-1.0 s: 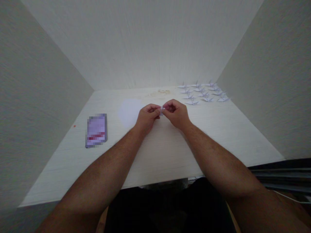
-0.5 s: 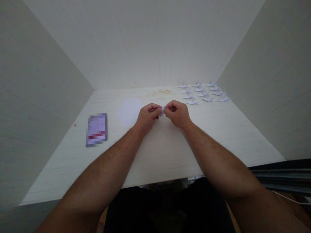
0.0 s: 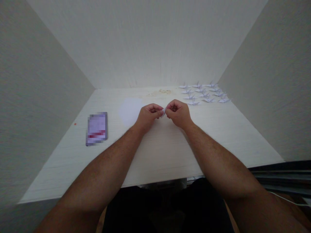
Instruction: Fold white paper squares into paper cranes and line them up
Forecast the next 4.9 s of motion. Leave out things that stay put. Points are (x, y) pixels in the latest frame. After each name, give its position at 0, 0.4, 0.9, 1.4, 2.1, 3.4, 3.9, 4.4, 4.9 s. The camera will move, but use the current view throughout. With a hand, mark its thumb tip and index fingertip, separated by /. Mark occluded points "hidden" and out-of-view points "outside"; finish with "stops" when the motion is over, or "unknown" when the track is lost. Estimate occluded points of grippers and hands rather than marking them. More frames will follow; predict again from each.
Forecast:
left hand: (165, 113)/(162, 110) (164, 113)/(162, 111) (163, 112)/(160, 110) (164, 112)/(161, 110) (166, 112)/(162, 109) (169, 112)/(165, 115) (169, 113)/(165, 116) (165, 109)/(161, 110) (163, 108)/(159, 110)
right hand: (166, 110)/(168, 111) (166, 110)/(167, 111) (163, 110)/(165, 110) (164, 109)/(166, 111) (165, 108)/(166, 110) (165, 109)/(167, 110) (166, 107)/(169, 113) (163, 107)/(164, 103) (163, 108)/(166, 109)

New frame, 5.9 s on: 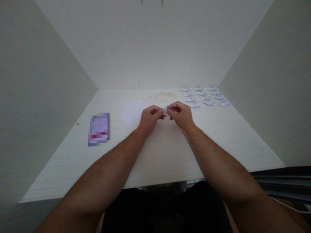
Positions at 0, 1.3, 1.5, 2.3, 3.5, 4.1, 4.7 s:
right hand: (167, 110)/(168, 109) (167, 116)/(169, 115) (167, 115)/(169, 116) (167, 113)/(167, 115) stops

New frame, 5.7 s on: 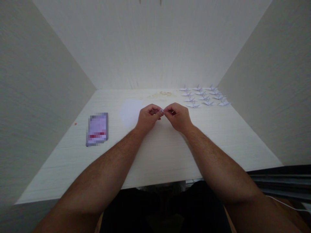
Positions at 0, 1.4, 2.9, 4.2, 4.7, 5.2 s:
right hand: (165, 111)/(165, 113) (164, 111)/(166, 114) (164, 112)/(166, 116) (161, 114)/(166, 118) (161, 114)/(166, 119) (163, 112)/(168, 113)

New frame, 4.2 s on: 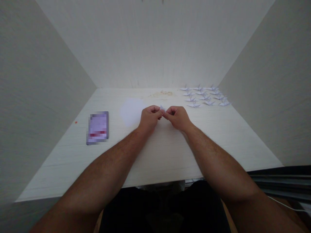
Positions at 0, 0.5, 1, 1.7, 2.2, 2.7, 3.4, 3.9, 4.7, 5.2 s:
left hand: (165, 111)/(161, 114) (166, 109)/(163, 111) (164, 109)/(163, 110) (164, 107)/(164, 109) (165, 109)/(164, 108) (164, 110)/(163, 108) (162, 110)/(162, 111) (165, 112)/(163, 111) (162, 108)/(160, 110) (158, 108)/(160, 110)
right hand: (162, 113)/(166, 118) (162, 113)/(166, 118) (164, 112)/(168, 112) (164, 108)/(166, 110) (163, 111)/(165, 110) (163, 113)/(165, 110) (168, 111)/(167, 111) (164, 110)/(164, 109) (164, 110)/(167, 113) (164, 112)/(167, 115)

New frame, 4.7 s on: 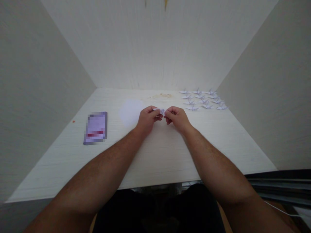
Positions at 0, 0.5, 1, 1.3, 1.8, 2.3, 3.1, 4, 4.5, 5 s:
left hand: (162, 110)/(160, 112) (158, 110)/(160, 112) (161, 111)/(159, 113) (160, 109)/(158, 104) (164, 110)/(161, 111) (164, 112)/(161, 111) (163, 111)/(157, 113) (162, 108)/(156, 113) (164, 111)/(160, 113) (162, 110)/(159, 113)

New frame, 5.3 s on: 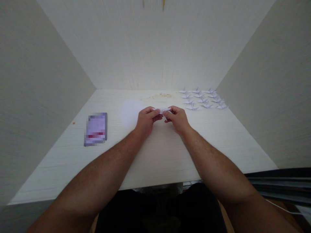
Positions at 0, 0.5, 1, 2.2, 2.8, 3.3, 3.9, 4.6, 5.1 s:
white paper crane: (162, 111) (163, 112) (162, 111) (164, 119) (162, 112) (161, 111) (163, 111) (164, 107) (164, 107)
left hand: (161, 110)/(156, 114) (161, 110)/(156, 114) (162, 111)/(158, 112) (164, 116)/(161, 117) (160, 109)/(156, 112) (156, 107)/(157, 109) (156, 108)/(153, 112) (161, 108)/(159, 111) (162, 108)/(158, 112)
right hand: (163, 112)/(165, 114) (163, 112)/(166, 114) (163, 112)/(164, 114) (165, 115)/(166, 115) (163, 114)/(166, 115) (164, 113)/(168, 116) (171, 112)/(172, 116) (168, 108)/(172, 109) (168, 108)/(168, 108)

